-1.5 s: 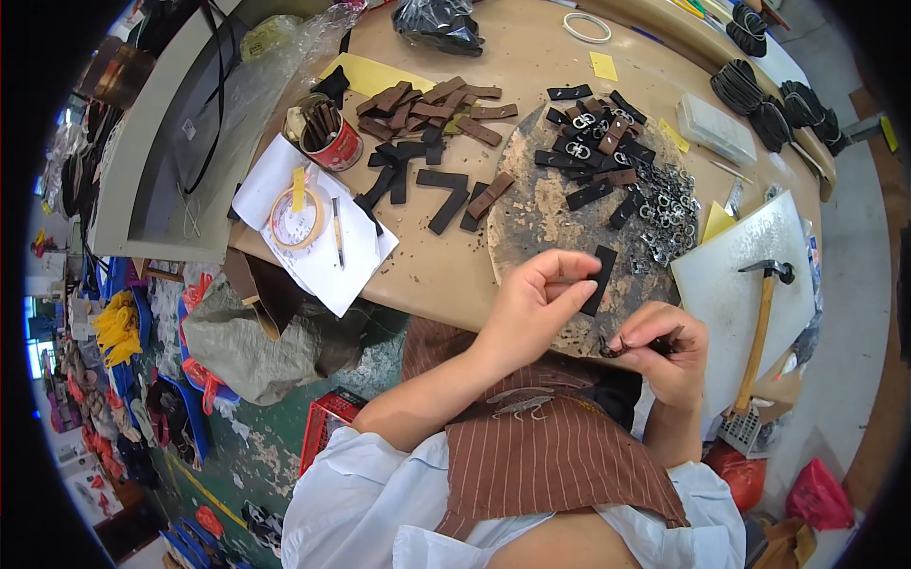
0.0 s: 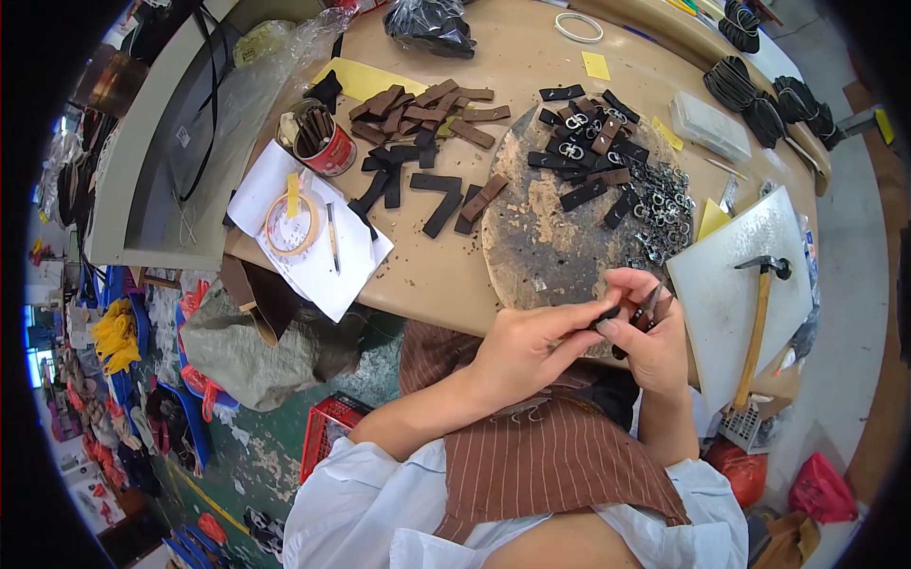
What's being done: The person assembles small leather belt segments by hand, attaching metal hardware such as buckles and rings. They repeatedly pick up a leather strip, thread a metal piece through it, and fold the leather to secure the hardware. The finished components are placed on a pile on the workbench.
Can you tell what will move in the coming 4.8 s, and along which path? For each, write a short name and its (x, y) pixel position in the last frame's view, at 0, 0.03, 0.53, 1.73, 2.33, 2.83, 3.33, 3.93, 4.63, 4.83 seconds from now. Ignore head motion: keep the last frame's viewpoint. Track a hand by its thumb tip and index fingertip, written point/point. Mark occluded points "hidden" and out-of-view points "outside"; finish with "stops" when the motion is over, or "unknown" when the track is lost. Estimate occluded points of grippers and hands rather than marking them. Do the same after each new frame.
black leather strip: (605, 316) (605, 317) (579, 313) (578, 309) (567, 274) (581, 285) (570, 273) (587, 301) (583, 310) (573, 314)
small thread snips: (643, 310) (644, 310) (632, 311) (625, 312) (587, 309) (580, 312) (608, 300) (619, 325) (614, 321) (610, 329)
left hand: (588, 337)/(601, 302) (588, 336)/(601, 303) (578, 316)/(579, 308) (549, 292)/(569, 285) (540, 285)/(551, 251) (553, 301)/(568, 267) (541, 286)/(552, 251) (553, 314)/(574, 284) (557, 306)/(573, 286) (560, 321)/(572, 297)
right hand: (603, 323)/(610, 281) (602, 322)/(607, 279) (598, 316)/(596, 296) (588, 312)/(591, 289) (572, 322)/(584, 305) (570, 327)/(580, 328) (591, 312)/(609, 305) (627, 312)/(622, 357) (587, 322)/(598, 322) (586, 327)/(596, 326)

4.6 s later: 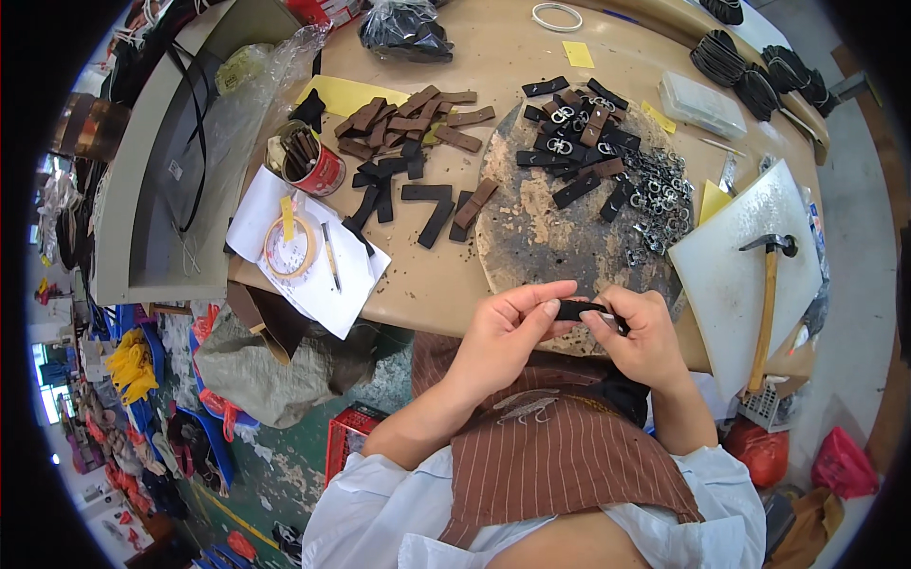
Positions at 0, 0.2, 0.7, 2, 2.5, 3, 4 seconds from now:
black leather strip: (584, 310) (574, 315) (579, 233) (565, 217) stops
small thread snips: (616, 319) (614, 326) (705, 224) (635, 350) (623, 328) (643, 348) (655, 328)
brown leather strip: (475, 202) (475, 202) (475, 202) (475, 202) (475, 202) (475, 202) (563, 268)
small metal buckle: hidden hidden hidden (587, 300) (576, 297) (584, 360) (592, 334)
left hand: (557, 308)/(572, 286) (562, 322)/(573, 296) (567, 241)/(564, 215) (576, 305)/(577, 295) (571, 304)/(572, 266) (580, 352)/(585, 301) (557, 258)/(565, 240)
right hand: (589, 322)/(600, 320) (589, 326)/(599, 325) (692, 221)/(694, 212) (596, 320)/(603, 305) (586, 318)/(598, 289) (595, 367)/(595, 348) (607, 332)/(619, 310)

